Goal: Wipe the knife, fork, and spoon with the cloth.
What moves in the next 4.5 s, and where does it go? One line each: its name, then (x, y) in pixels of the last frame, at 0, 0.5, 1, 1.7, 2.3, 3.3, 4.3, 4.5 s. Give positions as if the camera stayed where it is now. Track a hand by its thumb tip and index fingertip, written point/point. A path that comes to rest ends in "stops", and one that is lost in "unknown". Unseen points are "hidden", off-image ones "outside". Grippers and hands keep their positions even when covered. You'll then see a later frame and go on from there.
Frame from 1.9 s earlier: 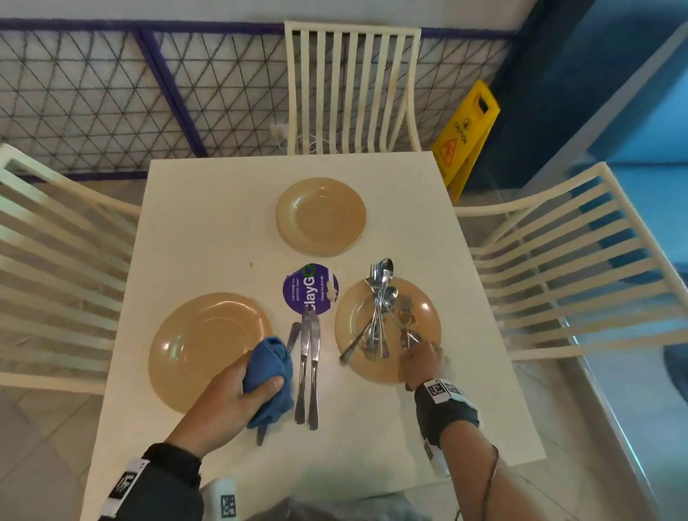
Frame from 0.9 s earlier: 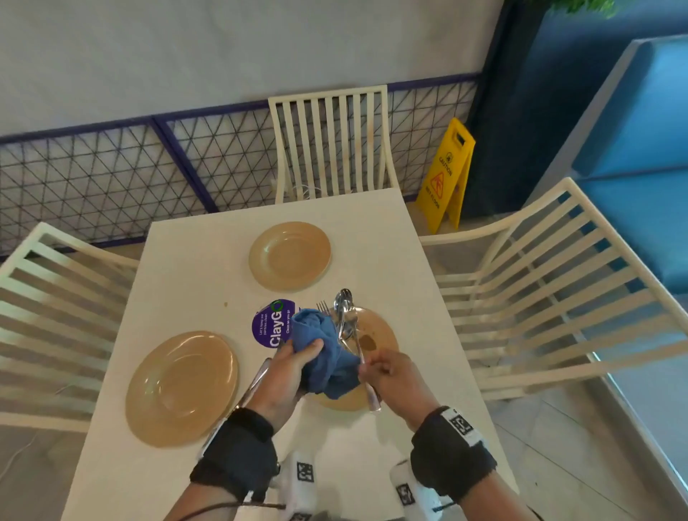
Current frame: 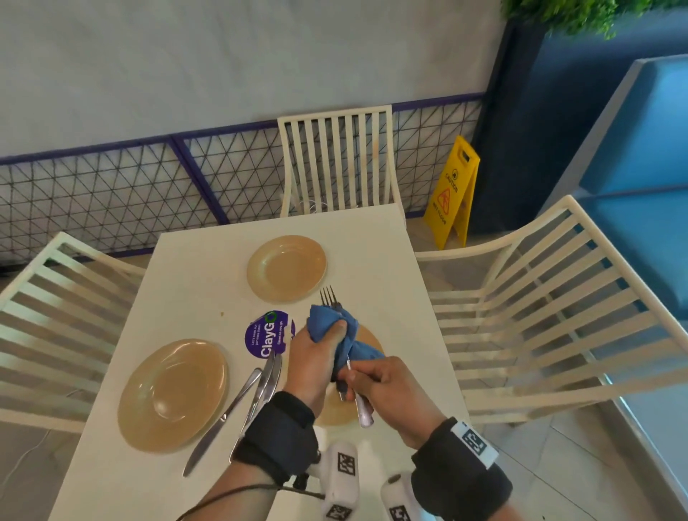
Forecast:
blue cloth: (338, 335) (320, 341) (321, 366) (245, 387) (166, 443) (164, 436) (291, 361) (294, 326)
silver fork: (347, 357) (340, 348) (325, 374) (252, 396) (241, 392) (245, 399) stops
silver fork: (305, 342) (305, 342) (305, 342) (305, 342) (305, 342) (305, 342) (300, 358) (315, 361)
left hand: (343, 325)/(345, 323) (315, 313)/(328, 317) (329, 357)/(329, 364) (253, 386)/(254, 383) (177, 442)/(185, 421) (179, 433)/(179, 414) (293, 341)/(299, 341) (297, 307)/(301, 314)
right hand: (349, 369)/(342, 392) (347, 362)/(342, 381) (330, 318)/(323, 326) (264, 345)/(264, 359) (260, 353)/(254, 361) (338, 366)/(329, 372) (311, 370)/(320, 385) (325, 375)/(332, 398)

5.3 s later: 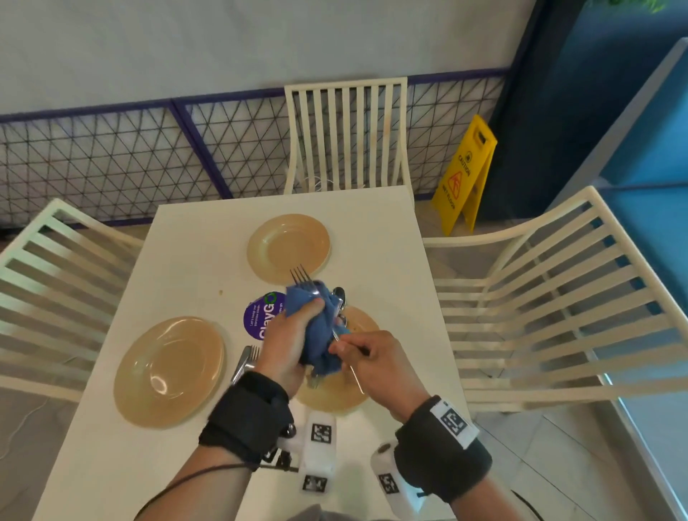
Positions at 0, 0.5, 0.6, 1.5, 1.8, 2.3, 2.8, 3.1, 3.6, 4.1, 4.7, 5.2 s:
blue cloth: (317, 324) (328, 361) (316, 372) (163, 411) (133, 424) (155, 421) (194, 428) (208, 433) (248, 409) (292, 325) (297, 311) (301, 337)
silver fork: (328, 328) (326, 352) (333, 325) (230, 367) (212, 391) (220, 389) hidden hidden hidden hidden hidden hidden
silver spoon: (329, 321) (329, 321) (329, 321) (329, 321) (329, 321) (329, 321) (330, 327) (329, 332) (323, 354) (309, 350) (318, 342) (302, 336)
left hand: (324, 299)/(324, 306) (340, 343)/(340, 350) (334, 353)/(333, 360) (180, 396)/(182, 393) (149, 410)/(149, 410) (170, 406)/(173, 404) (209, 416)/(209, 404) (225, 420)/(222, 410) (260, 403)/(257, 385) (292, 316)/(291, 307) (305, 299)/(300, 295) (308, 323)/(312, 326)
right hand: (339, 346)/(339, 366) (343, 287)/(336, 293) (356, 277)/(348, 281) (278, 320)/(274, 328) (250, 359)/(249, 367) (338, 345)/(330, 350) (314, 355)/(324, 355) (316, 367)/(325, 364) (316, 377)/(314, 378) (321, 387)/(314, 399) (337, 372)/(328, 385) (321, 364)/(315, 381)

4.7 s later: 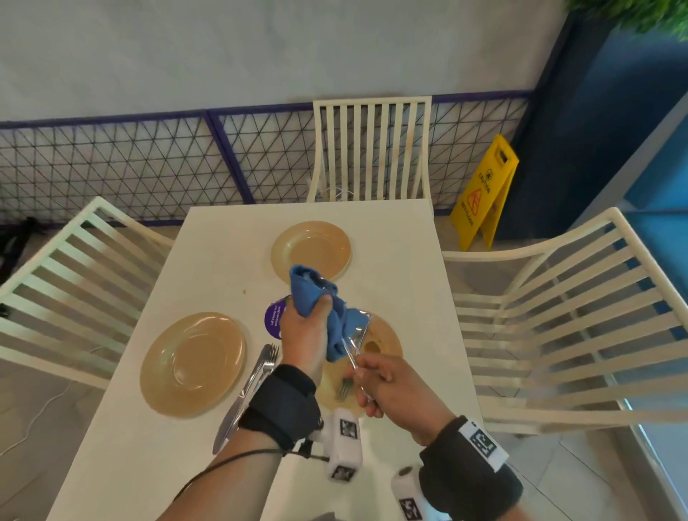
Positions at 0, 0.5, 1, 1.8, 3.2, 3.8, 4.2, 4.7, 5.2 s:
blue cloth: (323, 309) (325, 335) (299, 367) (213, 405) (207, 388) (239, 395) (303, 357) (346, 355) (327, 313)
silver spoon: (343, 338) (326, 332) (309, 320) (267, 353) (263, 385) stops
silver fork: (357, 349) (357, 349) (357, 349) (357, 349) (355, 352) (347, 352) (332, 337) (341, 335) (354, 346)
left hand: (331, 298)/(326, 295) (332, 322)/(335, 325) (309, 360)/(308, 364) (227, 401)/(232, 394) (221, 387)/(223, 369) (251, 393)/(253, 374) (310, 343)/(310, 339) (352, 328)/(353, 336) (327, 282)/(333, 290)
right hand: (359, 369)/(349, 381) (343, 362)/(336, 377) (329, 283)/(328, 302) (301, 321)/(293, 329) (345, 367)/(349, 371) (346, 363)/(347, 363) (334, 349)/(331, 352) (358, 360)/(346, 357) (366, 361)/(361, 366)

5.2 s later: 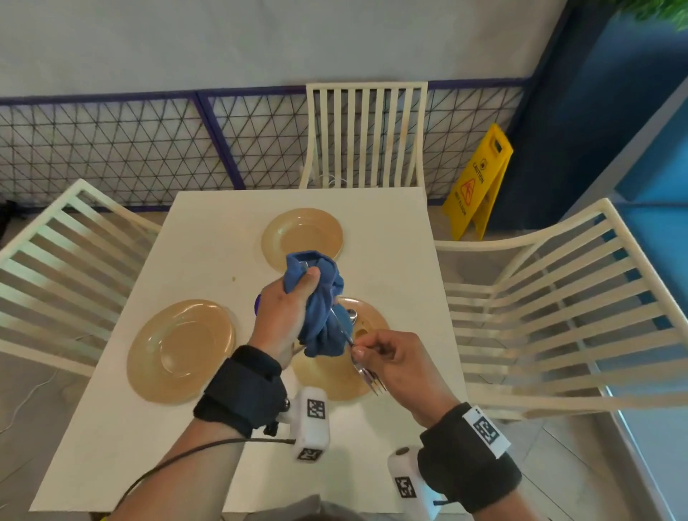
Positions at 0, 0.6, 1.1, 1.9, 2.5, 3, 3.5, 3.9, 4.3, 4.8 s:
blue cloth: (317, 301) (343, 323) (317, 355) (212, 360) (146, 372) (180, 372) (241, 370) (277, 369) (329, 337) (332, 311)
silver fork: (344, 333) (338, 317) (335, 300) (251, 301) (215, 374) (216, 376) hidden hidden hidden hidden
silver spoon: (328, 319) (328, 319) (328, 319) (328, 319) (328, 319) (332, 324) (340, 332) (332, 331) (320, 301) (333, 306)
left hand: (317, 269)/(324, 277) (351, 315)/(349, 319) (331, 359)/(335, 345) (217, 358)/(228, 344) (153, 368)/(163, 348) (186, 369)/(197, 346) (247, 371)/(256, 352) (285, 368)/(289, 354) (337, 322)/(339, 320) (335, 283)/(339, 293)
right hand: (357, 349)/(351, 353) (373, 326)/(366, 324) (355, 272)/(345, 273) (302, 279)/(294, 278) (248, 349)/(245, 356) (349, 344)/(346, 344) (357, 356)/(371, 350) (358, 348)/(363, 345) (347, 343)/(336, 342) (351, 342)/(343, 345)

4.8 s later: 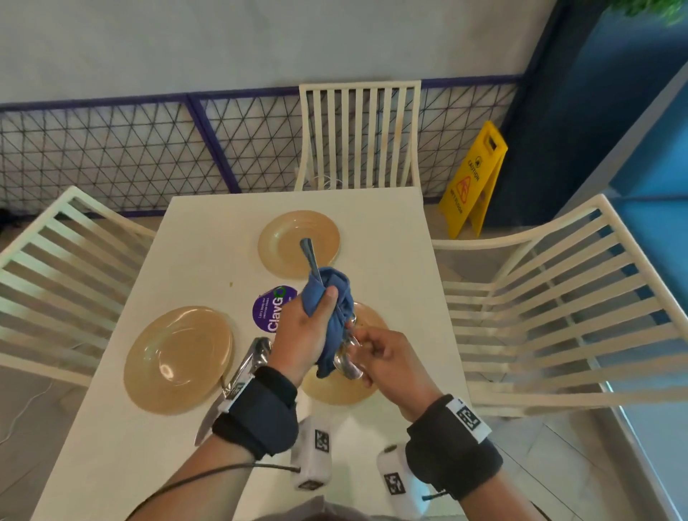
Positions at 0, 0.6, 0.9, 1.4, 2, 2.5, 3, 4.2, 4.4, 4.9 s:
blue cloth: (330, 316) (323, 324) (315, 350) (257, 376) (226, 380) (248, 398) (253, 394) (150, 377) (155, 372) (180, 370)
silver spoon: (331, 312) (319, 308) (309, 350) (295, 323) (279, 335) (278, 334) (298, 331) (247, 401) (259, 400) (259, 400)
left hand: (332, 288)/(338, 297) (328, 305)/(330, 313) (325, 353)/(309, 369) (286, 353)/(281, 365) (236, 389)/(252, 353) (263, 366)/(260, 381) (268, 376)/(277, 364) (153, 371)/(161, 361) (161, 364)/(166, 357) (187, 366)/(180, 344)
right hand: (351, 346)/(342, 350) (349, 336)/(343, 333) (325, 299)/(317, 304) (324, 278)/(314, 280) (309, 293)/(301, 297) (302, 293)/(294, 298) (327, 291)/(317, 295) (242, 354)/(251, 353) (258, 348)/(260, 350) (314, 349)/(314, 359)

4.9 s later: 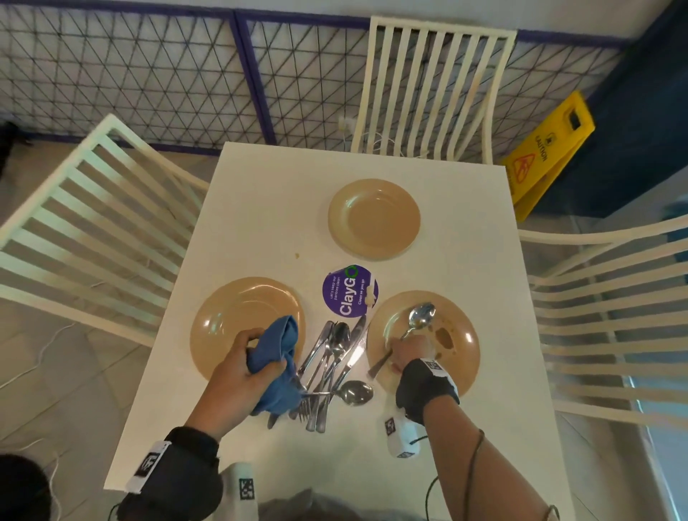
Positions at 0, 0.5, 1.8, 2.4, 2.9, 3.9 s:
blue cloth: (275, 363) (376, 341) (459, 323) (440, 352) (391, 371) (303, 381)
silver spoon: (401, 341) (428, 350) (479, 355) (434, 367) (405, 319) (330, 357)
left hand: (283, 359)/(273, 333) (366, 322)/(376, 322) (465, 293)/(460, 296) (456, 326)/(457, 333) (407, 352)/(402, 365) (316, 363)/(314, 366)
right hand: (392, 341)/(391, 351) (429, 356)/(425, 372) (503, 376)/(502, 402) (457, 308)/(458, 315) (439, 273)/(433, 289) (346, 308)/(346, 325)

